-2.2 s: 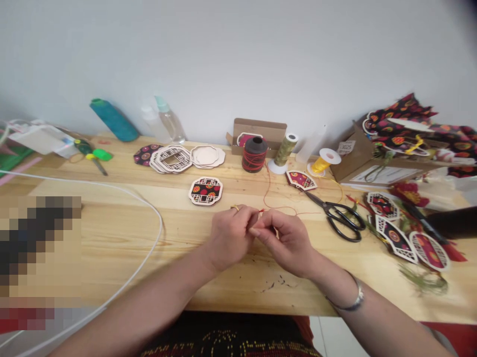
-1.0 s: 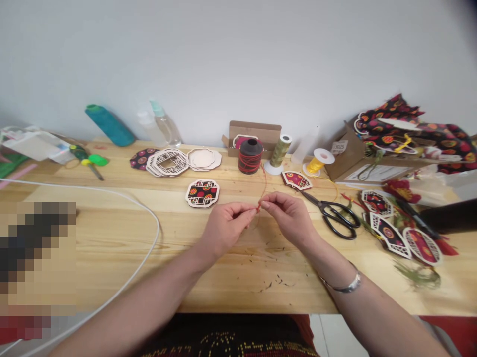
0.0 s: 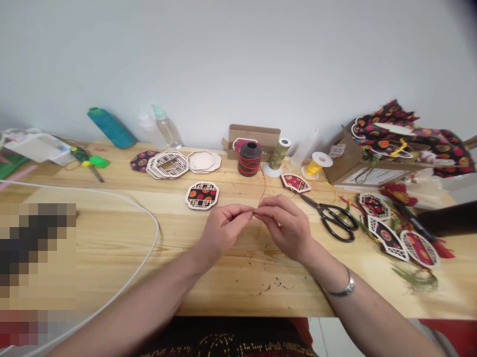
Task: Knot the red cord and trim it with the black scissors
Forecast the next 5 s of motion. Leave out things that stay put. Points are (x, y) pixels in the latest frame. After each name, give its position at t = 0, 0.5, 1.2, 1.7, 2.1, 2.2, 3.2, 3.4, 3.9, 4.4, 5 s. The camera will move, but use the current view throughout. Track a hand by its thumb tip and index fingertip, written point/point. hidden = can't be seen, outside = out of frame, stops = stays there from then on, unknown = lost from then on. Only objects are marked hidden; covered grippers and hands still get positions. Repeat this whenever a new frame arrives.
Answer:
black scissors: (327, 212) (327, 212) (327, 212) (325, 211) (330, 214) (333, 214) (277, 206) (277, 206) (273, 206) stops
short red cord: (254, 211) (257, 210) (258, 208) (250, 202) (251, 204) (251, 204) (240, 198) stops
thin red-orange thread: (263, 194) (262, 195) (273, 207) (276, 211) (273, 211) (271, 210) (264, 182) (264, 183) (264, 184) (264, 184) (264, 188)
left hand: (253, 213)/(262, 213) (254, 216)/(260, 212) (252, 215)/(258, 213) (249, 205)/(252, 204) (252, 207)/(253, 206) (251, 207)/(253, 207) (243, 196)/(244, 199) (241, 198)/(244, 198) (240, 202)/(244, 199) (244, 203)/(245, 202) (235, 190)/(239, 206)
right hand: (262, 214)/(254, 214) (259, 227)/(255, 232) (256, 235)/(247, 244) (334, 220)/(325, 214) (347, 225)/(340, 216) (348, 226)/(342, 216) (277, 214)/(281, 200) (276, 215)/(280, 200) stops

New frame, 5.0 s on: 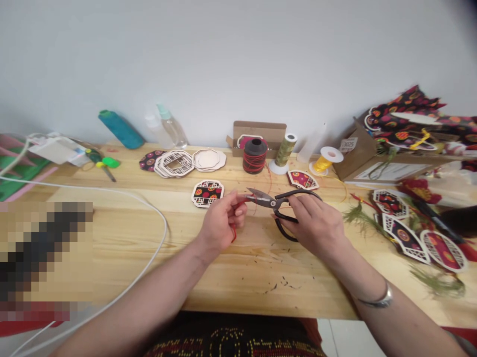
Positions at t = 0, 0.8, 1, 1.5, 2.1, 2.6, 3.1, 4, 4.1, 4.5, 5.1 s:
black scissors: (279, 206) (282, 206) (302, 192) (338, 200) (291, 218) (289, 219) (336, 204) (350, 210) stops
short red cord: (244, 199) (250, 198) (252, 198) (252, 197) (260, 207) (259, 208) (254, 199) (244, 195) (245, 196) (250, 206) (264, 204)
left hand: (240, 187)/(244, 203) (252, 197)/(256, 201) (253, 197)/(256, 200) (254, 196)/(255, 197) (261, 208)/(267, 206) (262, 209)/(269, 206) (253, 196)/(259, 198) (248, 193)/(252, 192) (250, 194)/(253, 194) (255, 200)/(258, 202) (262, 211)/(267, 206)
right hand: (279, 214)/(286, 201) (279, 211)/(290, 203) (295, 199)/(307, 191) (327, 208)/(339, 210) (279, 235)/(287, 220) (278, 234)/(290, 225) (322, 206)/(340, 215) (253, 225)/(249, 221) (258, 221)/(259, 227) (265, 214)/(263, 220) (274, 199)/(270, 204)

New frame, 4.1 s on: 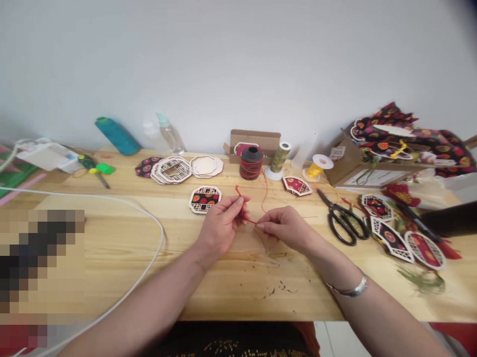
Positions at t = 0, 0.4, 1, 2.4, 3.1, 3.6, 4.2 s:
short red cord: (242, 202) (247, 212) (261, 209) (264, 215) (267, 211) (257, 226) (260, 221)
left hand: (247, 200)/(250, 200) (252, 206)/(255, 208) (259, 216)/(264, 211) (261, 220)/(266, 222) (261, 222)/(265, 229) (258, 216)/(267, 215) (262, 220)/(263, 231)
right hand: (255, 226)/(256, 232) (262, 220)/(260, 226) (270, 204)/(267, 210) (268, 210)/(266, 210) (277, 198)/(280, 205) (264, 212)/(269, 220) (262, 213)/(267, 220)

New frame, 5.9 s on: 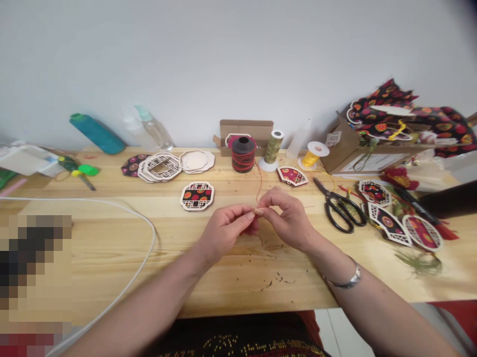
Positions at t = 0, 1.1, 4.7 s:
short red cord: (256, 217) (253, 214) (241, 202)
left hand: (256, 215)/(264, 218) (256, 215)/(258, 222) (237, 205)/(240, 206)
right hand: (257, 208)/(262, 216) (254, 212)/(256, 214) (309, 197)/(308, 202)

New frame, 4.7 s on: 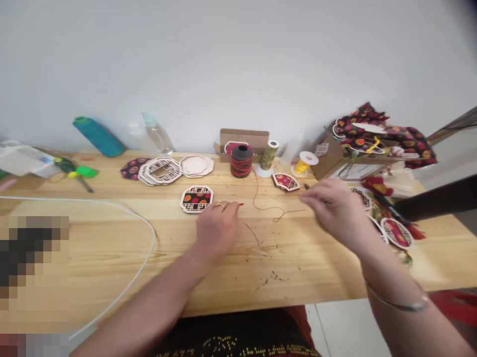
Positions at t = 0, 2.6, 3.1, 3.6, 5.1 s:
short red cord: (239, 205) hidden hidden hidden (223, 215)
thin red-orange thread: (270, 208) (270, 228) (273, 223) (269, 220) (262, 184)
left hand: (235, 207)/(238, 209) (247, 227)/(256, 197) (256, 210)/(261, 214) (245, 204)/(251, 210) unknown
right hand: (301, 201)/(300, 205) (350, 172)/(341, 191) (270, 182)/(273, 189) (261, 187)/(252, 182) (257, 165)/(257, 173)

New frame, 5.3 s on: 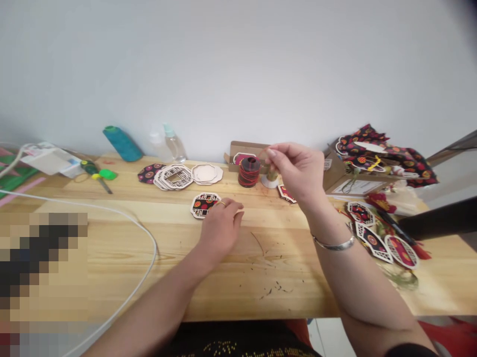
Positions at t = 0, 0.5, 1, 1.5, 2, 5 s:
thin red-orange thread: (267, 174) (253, 184) (228, 144) (250, 194) (263, 185) (242, 184)
left hand: (240, 210)/(243, 209) (240, 211)/(239, 203) (236, 200)/(227, 192) (238, 205)/(231, 191) (241, 206)/(234, 194) (260, 210)/(257, 194)
right hand: (268, 149)/(263, 154) (249, 160)/(246, 164) (233, 118)/(225, 121) (268, 196)/(262, 200) (300, 163)/(298, 170) (296, 188)/(288, 193)

